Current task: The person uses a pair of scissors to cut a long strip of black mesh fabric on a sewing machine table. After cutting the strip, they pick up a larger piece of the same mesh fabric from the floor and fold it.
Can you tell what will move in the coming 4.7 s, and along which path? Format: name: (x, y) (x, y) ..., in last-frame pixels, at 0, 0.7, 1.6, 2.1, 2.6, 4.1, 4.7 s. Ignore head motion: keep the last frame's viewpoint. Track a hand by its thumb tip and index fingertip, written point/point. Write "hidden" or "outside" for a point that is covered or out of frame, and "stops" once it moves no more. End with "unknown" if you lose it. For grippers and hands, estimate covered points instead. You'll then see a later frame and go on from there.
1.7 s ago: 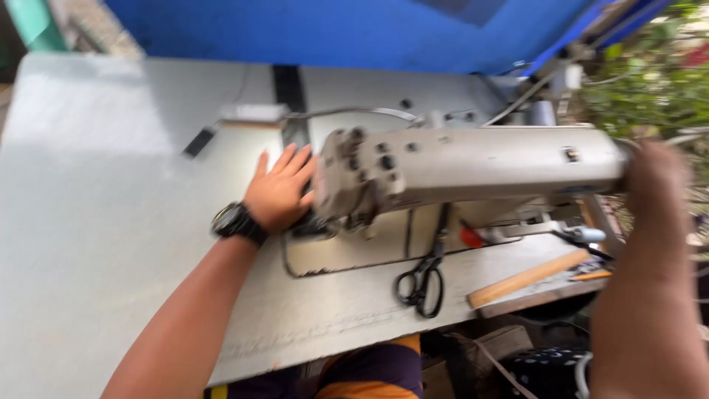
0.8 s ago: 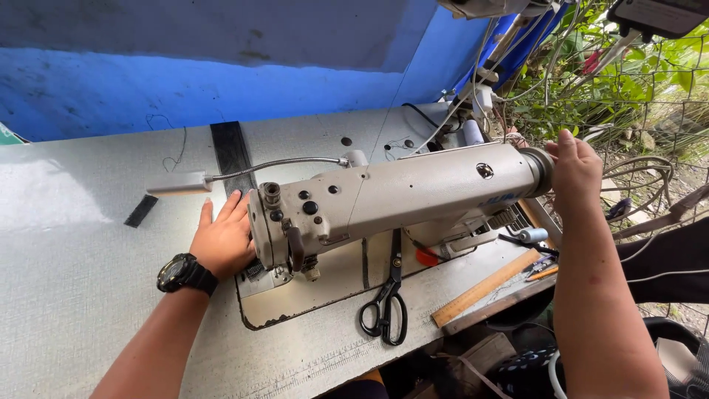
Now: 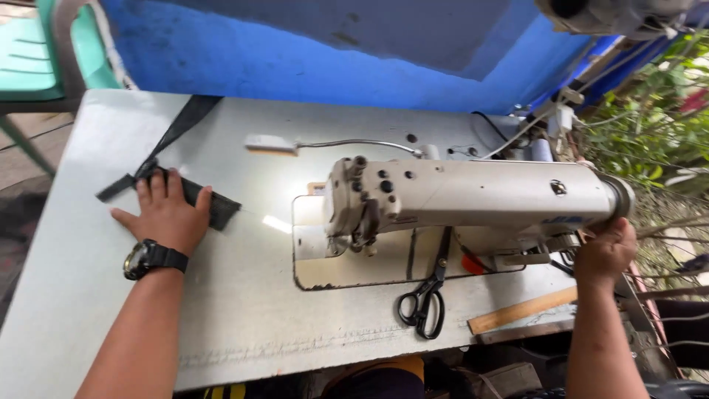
black tailor's scissors: (432, 284) (432, 284) (426, 287) (419, 345) (273, 397) (299, 395) (295, 398)
long black mesh strip: (161, 150) (115, 247) (75, 234) hidden hidden (135, 320) (136, 315)
left hand: (204, 186)/(168, 171) (177, 374)/(126, 354) (124, 371)/(55, 342) unknown
right hand: (623, 220)/(605, 213) (438, 319)/(442, 301) (424, 330)/(430, 299) outside/(433, 353) outside outside outside

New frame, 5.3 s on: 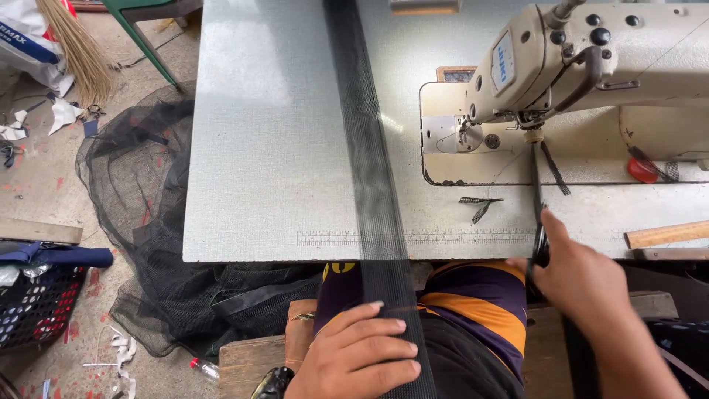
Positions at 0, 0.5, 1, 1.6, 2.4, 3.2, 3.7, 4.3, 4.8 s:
long black mesh strip: (374, 183) (374, 182) (377, 160) (347, 150) (343, 157) (391, 153) (367, 111) (372, 121) (386, 152)
left hand: (399, 363)/(413, 362) (396, 392)/(422, 363) (367, 202)/(399, 199) (334, 137)/(360, 140) (336, 216)/(326, 188) (391, 92)/(402, 93) outside (372, 53)/(359, 12) (387, 166)/(380, 127)
right hand: (510, 261)/(546, 216) (397, 273)/(392, 261) (406, 275)/(396, 272) (373, 296)/(373, 273) (374, 241)/(376, 220) (382, 217)/(380, 221) (375, 204)/(378, 182) (377, 200)/(370, 181) (396, 285)/(389, 275)

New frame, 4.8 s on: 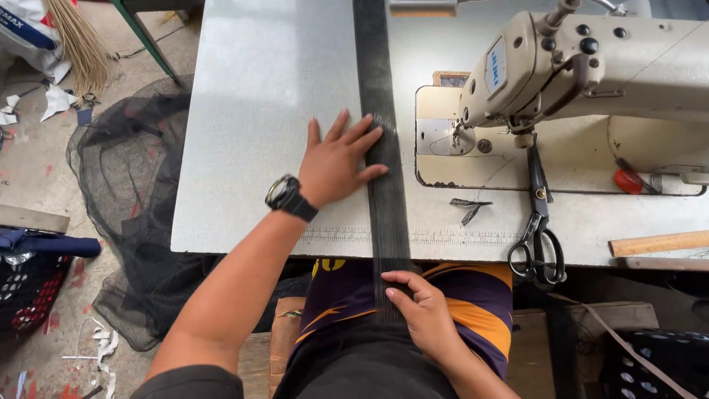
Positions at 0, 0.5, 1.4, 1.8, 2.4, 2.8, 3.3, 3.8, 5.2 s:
black tailor's scissors: (538, 213) (538, 213) (545, 209) (501, 311) (477, 323) (475, 349) (458, 343) (461, 337) (448, 317)
long black mesh strip: (383, 155) (387, 153) (387, 157) (399, 161) (403, 169) (406, 170) (409, 176) (414, 179) (413, 184)
left hand: (384, 169)/(379, 131) (401, 217)/(386, 161) (400, 280)/(409, 229) (412, 266)/(417, 226) (410, 264)/(424, 226) (419, 262)/(425, 233) (430, 259)/(431, 233) (431, 256)/(435, 251) (430, 273)/(436, 267)
right hand: (389, 289)/(382, 279) (400, 286)/(392, 273) (537, 251)/(553, 224) (488, 364)/(511, 319) (463, 374)/(475, 334) outside/(465, 379) outside/(450, 371) outside/(450, 369) (430, 371)/(437, 350)

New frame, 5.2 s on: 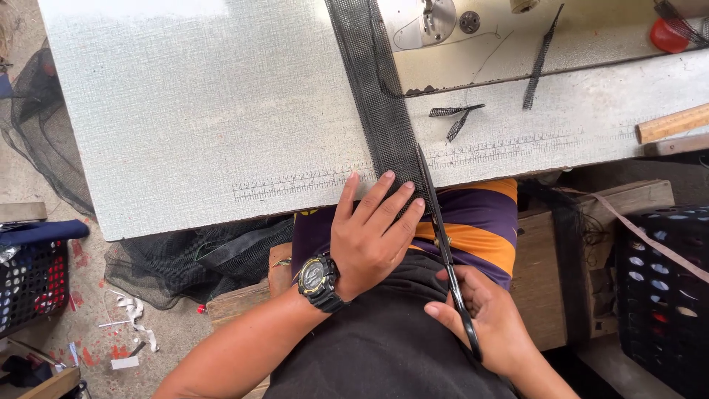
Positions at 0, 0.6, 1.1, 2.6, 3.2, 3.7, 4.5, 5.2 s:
black tailor's scissors: (443, 249) (433, 243) (424, 236) (418, 228) (419, 236) (416, 239) (417, 252) (418, 251)
long black mesh strip: (379, 100) (373, 103) (368, 101) (379, 144) (383, 161) (382, 178) (385, 193) (386, 197)
left hand: (415, 211)/(421, 203) (408, 210)/(415, 200) (403, 222)/(408, 206) (381, 270)/(412, 236) (383, 228)/(405, 200) (385, 255)/(404, 224) (376, 256)/(408, 223) (397, 263)/(408, 228)
right hand: (428, 308)/(436, 283) (419, 299)/(427, 277) (406, 293)/(416, 271) (421, 305)/(407, 261) (400, 284)/(405, 261) (397, 293)/(401, 266) (399, 301)/(401, 283) (396, 303)/(401, 274)

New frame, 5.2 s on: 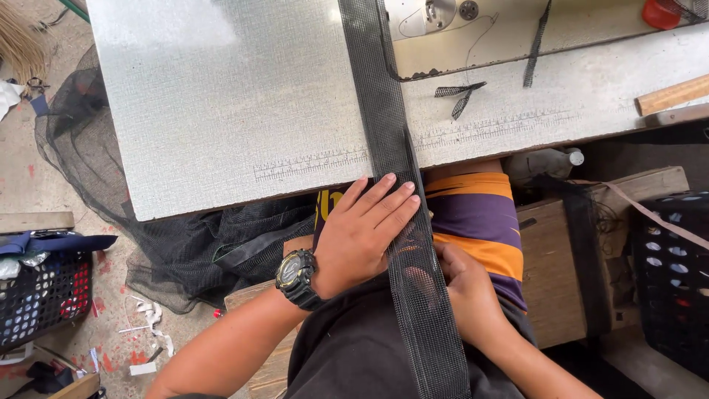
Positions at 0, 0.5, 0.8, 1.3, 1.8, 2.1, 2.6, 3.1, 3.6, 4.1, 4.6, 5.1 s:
black tailor's scissors: (428, 227) (434, 221) (434, 228) (431, 223) (429, 223) (433, 216) (435, 222) (433, 210) stops
long black mesh strip: (395, 172) (405, 179) (404, 169) (398, 151) (397, 159) (405, 162) (401, 151) (403, 150) (402, 155) (402, 155) (398, 147) (401, 155)
left hand: (407, 234)/(417, 200) (425, 268)/(433, 233) (397, 252)/(426, 206) (390, 212)/(416, 178) (389, 232)/(417, 194) (392, 255)/(426, 221) (396, 215)/(422, 181) (409, 219)/(423, 189) (410, 242)/(425, 209) (408, 247)/(428, 215) (406, 208)/(413, 169) (411, 237)/(419, 198)
right hand: (408, 278)/(412, 251) (417, 273)/(419, 245) (422, 281)/(420, 260) (415, 270)/(417, 247) (417, 281)/(417, 251) (414, 272)/(420, 241) (418, 272)/(420, 250) (413, 260)/(421, 237) (415, 265)/(421, 240) (417, 266)/(421, 244) (412, 265)/(420, 241) (410, 266)/(419, 240)

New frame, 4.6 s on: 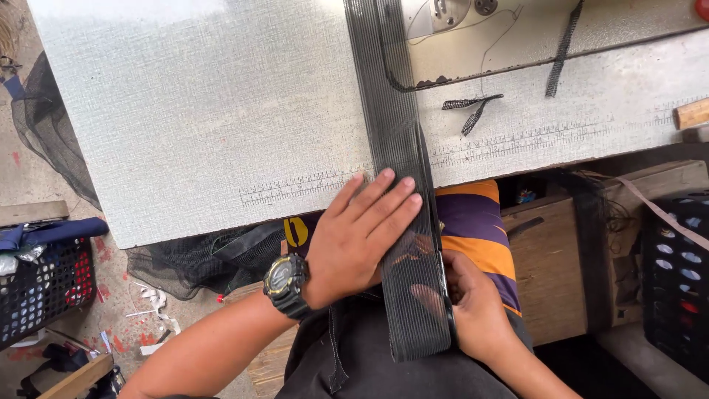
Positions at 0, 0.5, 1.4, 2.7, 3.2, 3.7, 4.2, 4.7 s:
long black mesh strip: (401, 172) (404, 178) (405, 177) (410, 190) (408, 176) (407, 187) (410, 191) (407, 173)
left hand: (410, 241)/(418, 197) (414, 270)/(424, 228) (414, 254)/(425, 213) (395, 324)/(433, 280) (400, 219)/(427, 192) (400, 271)/(430, 236) (400, 319)/(436, 281) (396, 203)/(426, 179)

